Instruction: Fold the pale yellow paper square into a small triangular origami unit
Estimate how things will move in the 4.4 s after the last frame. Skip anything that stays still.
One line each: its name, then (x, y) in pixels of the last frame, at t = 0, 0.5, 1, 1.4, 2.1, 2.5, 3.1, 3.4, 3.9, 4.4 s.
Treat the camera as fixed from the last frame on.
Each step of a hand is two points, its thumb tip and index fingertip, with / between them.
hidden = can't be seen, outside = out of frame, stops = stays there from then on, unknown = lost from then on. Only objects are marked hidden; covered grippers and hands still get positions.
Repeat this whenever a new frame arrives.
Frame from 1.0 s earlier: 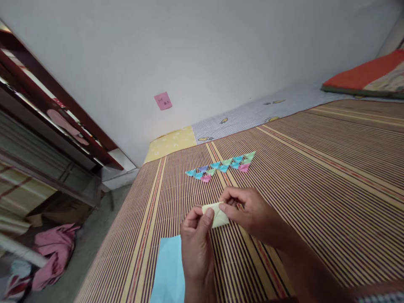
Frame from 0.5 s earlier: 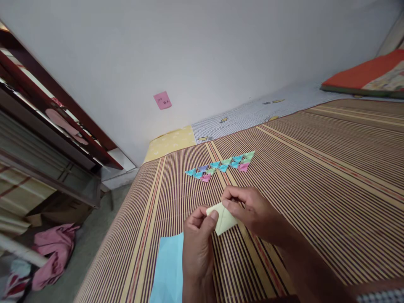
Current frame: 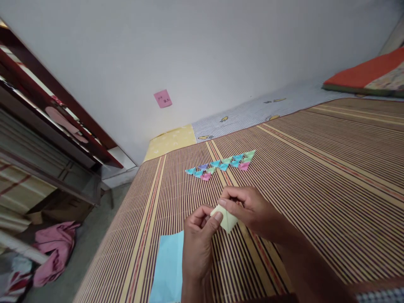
pale yellow origami paper: (225, 218) (209, 202) (205, 197) (203, 197) (201, 201) (200, 202) (201, 204) (203, 203) stops
left hand: (220, 212)/(218, 220) (202, 205)/(201, 209) (205, 204)/(201, 201) (201, 206)/(201, 204) (196, 207)/(195, 209) (195, 207)/(194, 213) (196, 209)/(193, 215) (196, 206)/(188, 207) (199, 207)/(198, 209) (200, 207)/(199, 209)
right hand: (220, 201)/(229, 214) (211, 214)/(213, 218) (216, 200)/(216, 208) (214, 200)/(210, 203) (208, 204)/(210, 212) (208, 203)/(212, 211) (208, 204)/(214, 214) (211, 204)/(216, 213) (210, 205)/(212, 207) (209, 204)/(206, 210)

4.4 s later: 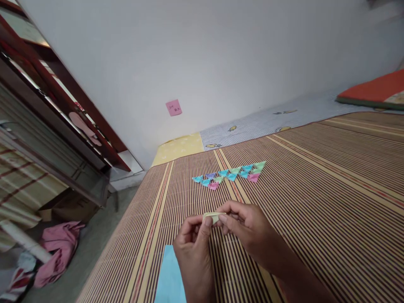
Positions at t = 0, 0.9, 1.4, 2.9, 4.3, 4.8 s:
pale yellow origami paper: (213, 216) (218, 214) (215, 218) (215, 219) (224, 217) (217, 217)
left hand: (209, 218)/(207, 220) (218, 217)/(222, 233) (221, 219)/(223, 229) (212, 216)/(211, 217) (218, 213)/(227, 213) (219, 215)/(219, 206)
right hand: (219, 215)/(215, 222) (223, 209)/(228, 223) (222, 214)/(226, 226) (221, 220)/(223, 221) (229, 213)/(218, 216) (226, 212)/(212, 214)

